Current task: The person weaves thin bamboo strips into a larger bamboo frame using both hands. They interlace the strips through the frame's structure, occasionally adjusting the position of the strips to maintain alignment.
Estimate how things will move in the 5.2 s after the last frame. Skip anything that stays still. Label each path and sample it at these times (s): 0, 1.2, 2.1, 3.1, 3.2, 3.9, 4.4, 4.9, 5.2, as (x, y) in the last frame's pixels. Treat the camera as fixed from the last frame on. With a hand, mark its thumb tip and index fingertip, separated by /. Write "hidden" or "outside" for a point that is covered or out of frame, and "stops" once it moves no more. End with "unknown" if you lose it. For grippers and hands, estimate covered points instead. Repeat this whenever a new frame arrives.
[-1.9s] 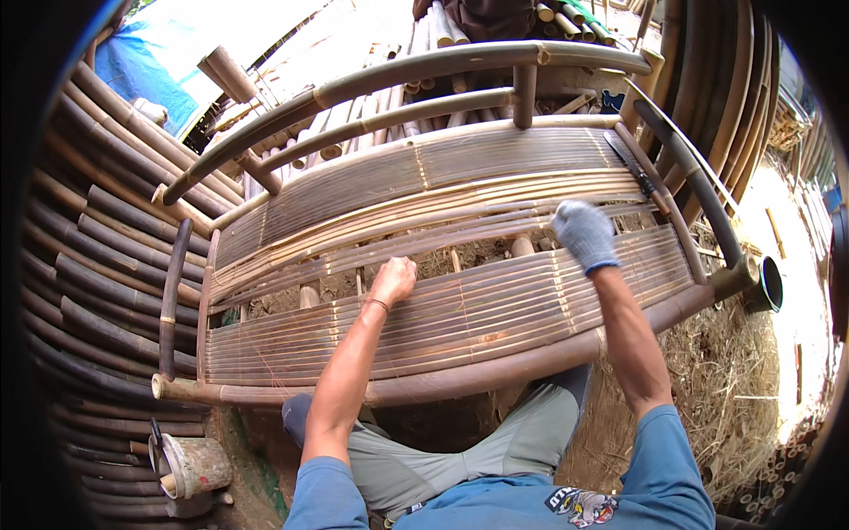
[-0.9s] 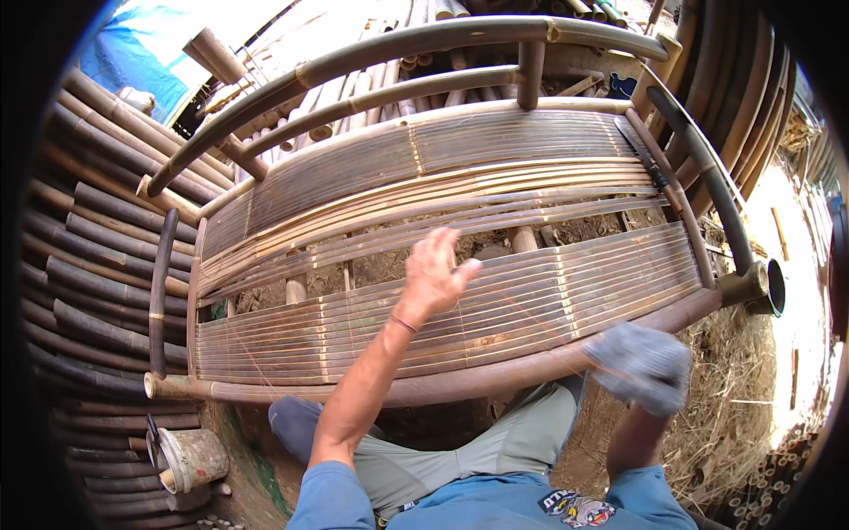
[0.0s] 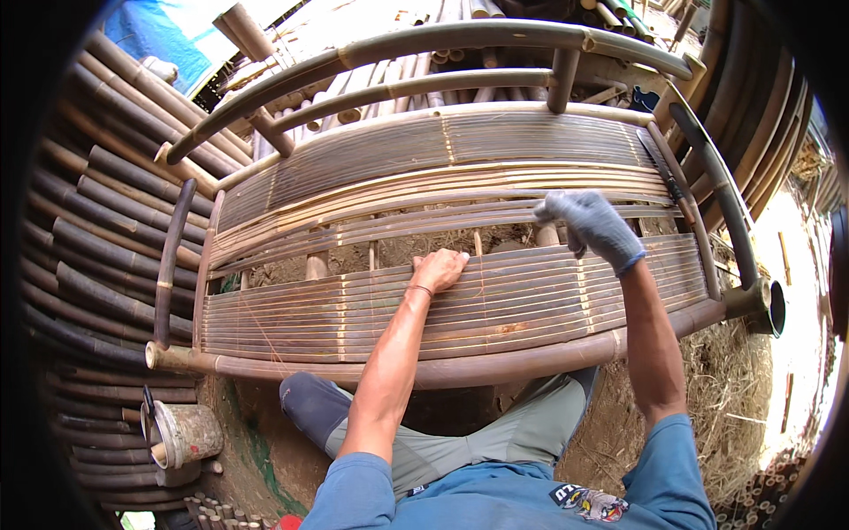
thin orange binding string: (504, 235) (534, 316) (613, 276) stops
thin orange binding string: hidden hidden (675, 340) (688, 294) (672, 261) (662, 271) (666, 248) (663, 277) (705, 251)
left hand: (465, 255)/(459, 268) (458, 259)/(451, 254) (655, 311)/(673, 287) (686, 330)/(692, 305) (650, 289)/(659, 274) (642, 239)/(636, 235) (627, 243)/(615, 248) (630, 247)/(622, 242) (665, 254)/(661, 238)
right hand: (560, 202)/(565, 235) (641, 462)/(645, 469) (681, 378)/(678, 369) (681, 268)/(678, 265) (687, 286)/(683, 281) (686, 303)/(680, 302) (703, 251)/(702, 266) (681, 319)/(680, 318) (740, 253)/(734, 256)

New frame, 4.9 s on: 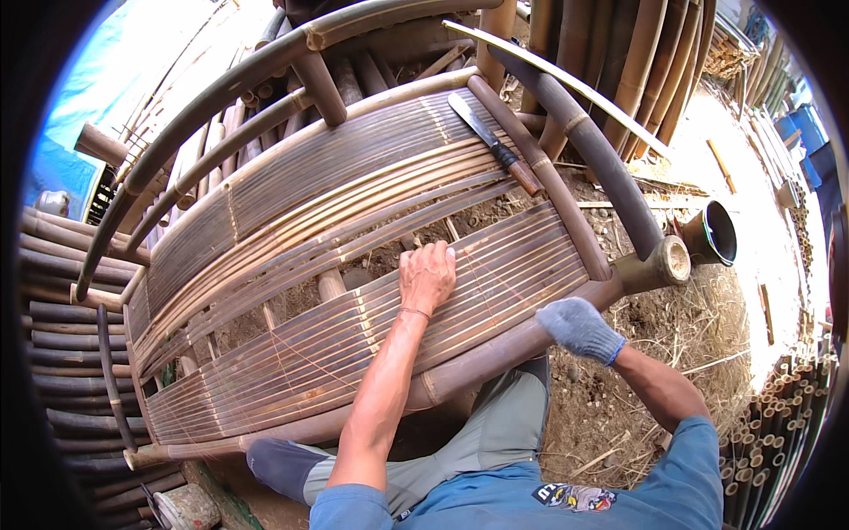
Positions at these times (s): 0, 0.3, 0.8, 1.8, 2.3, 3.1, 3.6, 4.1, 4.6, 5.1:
knife with wooden handle: (496, 147) (496, 147) (496, 147) (496, 147) (496, 147) (496, 147) (496, 147) (496, 147) (496, 147) (487, 114)
thin orange binding string: (501, 280) (530, 249) (443, 251) (571, 247) (490, 250) (505, 221) (504, 267) (516, 276) (483, 280) (483, 280)
left hand: (452, 253)/(445, 248) (498, 250)/(490, 229) (434, 251)/(430, 252) (445, 236)/(440, 250) (451, 243)/(443, 254) (453, 246)/(452, 253) (449, 250)/(448, 242) (458, 246)/(459, 228) (398, 252)/(395, 242) (287, 291)/(284, 284)
right hand: (540, 327)/(541, 324) (598, 232)/(591, 237) (469, 228)/(471, 226) (759, 279)/(756, 271) (519, 258)/(536, 223) (544, 202)/(548, 214) (558, 285)/(565, 291) (595, 310)/(594, 305) (539, 225)/(568, 192) (498, 143)/(514, 135)

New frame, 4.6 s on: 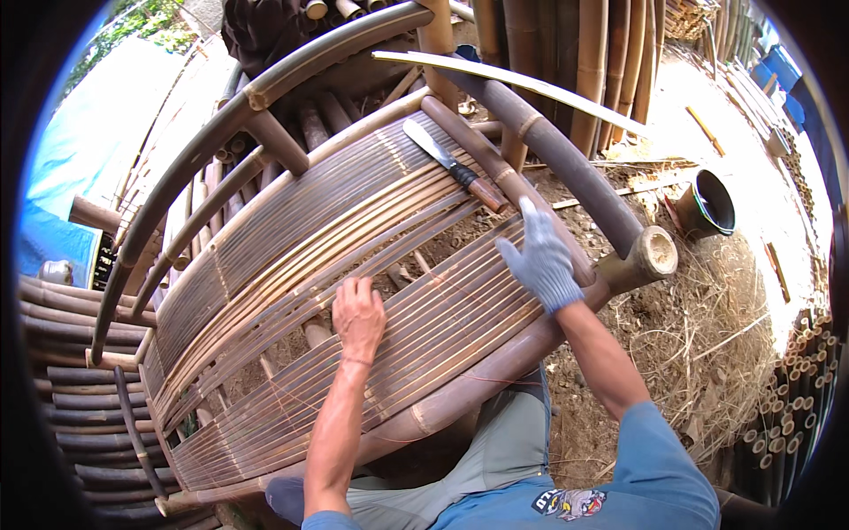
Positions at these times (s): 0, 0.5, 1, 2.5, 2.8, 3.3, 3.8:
knife with wooden handle: (455, 168) (435, 135) (429, 140) stops
thin dark bamboo strip: (313, 314) (314, 312) (296, 347) (319, 338) stops
thin orange binding string: (458, 311) (458, 311) hidden (444, 345) (470, 218) (427, 267) (506, 266)
left hand: (371, 293)/(366, 283) (278, 343)/(274, 337) (296, 352)/(283, 359) (436, 277)/(413, 281) (415, 265)/(412, 270) (415, 263)/(414, 267) (404, 253)/(409, 260)
right hand: (503, 242)/(528, 202) (454, 162)/(469, 150) (483, 201)/(485, 192) (518, 370)/(512, 362) (525, 148)/(534, 150) (428, 256)/(430, 251) (633, 267)/(616, 278)

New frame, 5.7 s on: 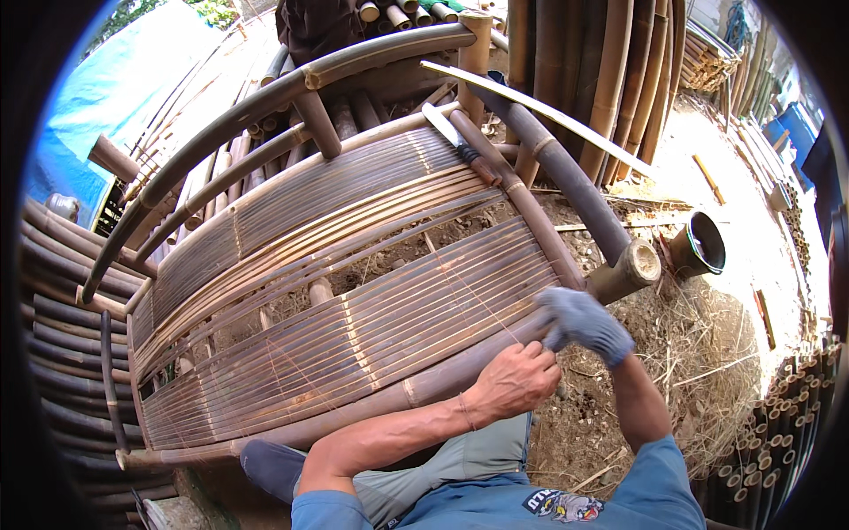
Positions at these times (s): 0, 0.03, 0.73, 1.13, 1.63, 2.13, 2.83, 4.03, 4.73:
thin orange binding string: (300, 371) (300, 371) (300, 371) (300, 371) (278, 367) (236, 402) (280, 338) (253, 383) (286, 348)
thin orange binding string: (488, 309) (511, 337) (469, 284) stops
left hand: (556, 381)/(549, 377) (555, 389)/(549, 385) (419, 262)/(415, 271) (421, 261)/(416, 263) (333, 395)/(345, 384) (270, 366)/(267, 366) (288, 327)/(288, 326) (313, 426)/(311, 411) (276, 328)/(281, 339)
right hand: (527, 296)/(521, 309) (490, 302)/(485, 320) (501, 311)/(512, 315) (509, 329)/(515, 326) (675, 369)/(691, 361) (331, 415)/(332, 407) (302, 319)/(309, 316) (273, 344)/(287, 356) (316, 364)/(335, 366)

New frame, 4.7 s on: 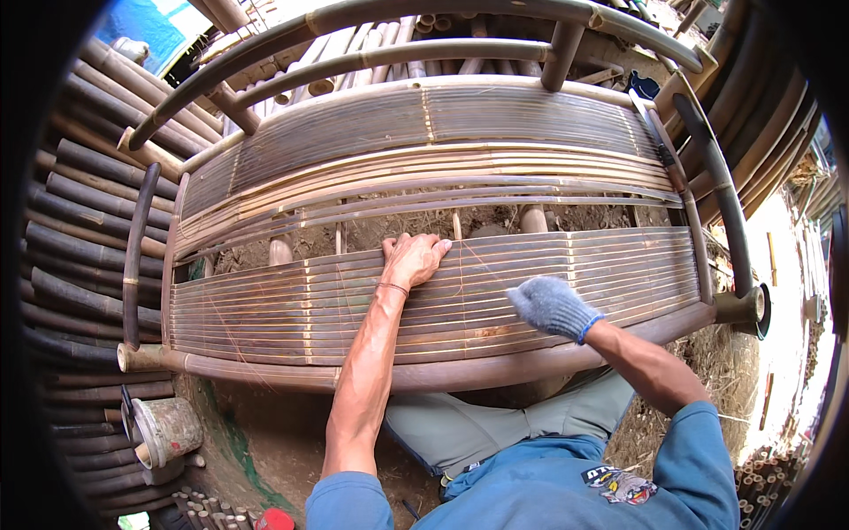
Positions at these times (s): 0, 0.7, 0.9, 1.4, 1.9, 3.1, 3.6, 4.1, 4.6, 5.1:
thin orange binding string: (490, 269) (508, 274) (459, 287) stops
thin orange binding string: (341, 294) (341, 294) (348, 315) (535, 405) (315, 250) (351, 299) (377, 226) (350, 248) (277, 328) (353, 372)
left hand: (448, 239)/(438, 253) (395, 282)/(367, 275) (371, 344)/(351, 348) (564, 432)/(551, 439) (330, 279)/(315, 262) (352, 279)/(351, 244) (313, 245)/(324, 243) (338, 245)/(340, 246) (337, 242)/(331, 216) (399, 449)/(393, 439)
right hand: (511, 296)/(522, 303) (559, 290)/(551, 305) (655, 282)/(657, 284) (460, 337)/(443, 350) (367, 219)/(346, 220) (387, 327)/(397, 327) (466, 193)/(480, 202) (370, 244)/(375, 238) (416, 409)/(413, 417) (335, 286)/(339, 301)

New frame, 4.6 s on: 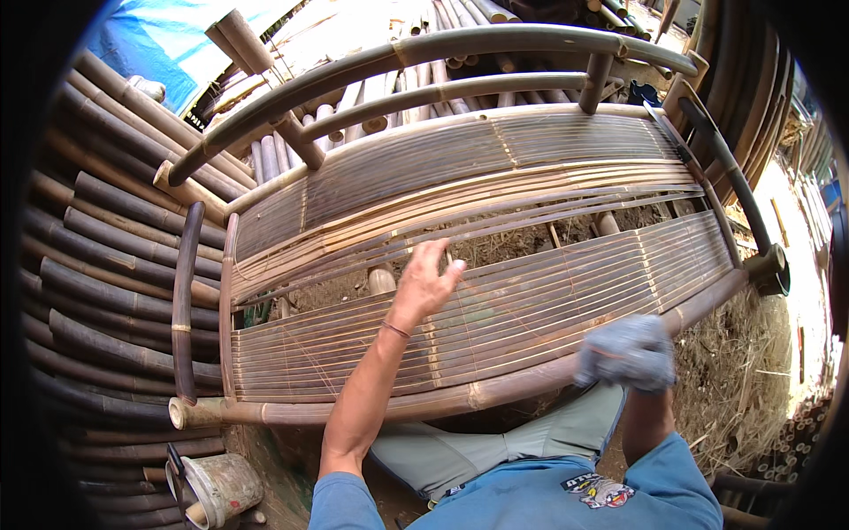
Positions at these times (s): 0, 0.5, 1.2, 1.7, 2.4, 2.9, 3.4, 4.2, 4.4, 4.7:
thin orange binding string: (517, 318) (526, 368) (479, 300) (481, 308) (308, 339) stops
thin orange binding string: (313, 360) (313, 360) (313, 360) (313, 360) (361, 401) (397, 384) (335, 278) (310, 304) (289, 301) (234, 367)
left hand: (462, 262)/(443, 241) (572, 430)/(565, 423) (446, 278)/(440, 289) (437, 270)/(434, 262) (456, 412)/(455, 416) (423, 424)/(379, 398) (275, 304)/(279, 305) (292, 303)/(298, 303) (279, 312)/(285, 313) (277, 328)/(289, 300)
right hand: (623, 361)/(612, 375) (467, 303)/(468, 319) (506, 325)/(522, 333) (515, 338)/(521, 340) (715, 287)/(730, 272) (415, 387)/(405, 383) (420, 242)/(432, 244) (311, 304)/(319, 297) (282, 326)/(280, 309) (288, 459)/(312, 460)

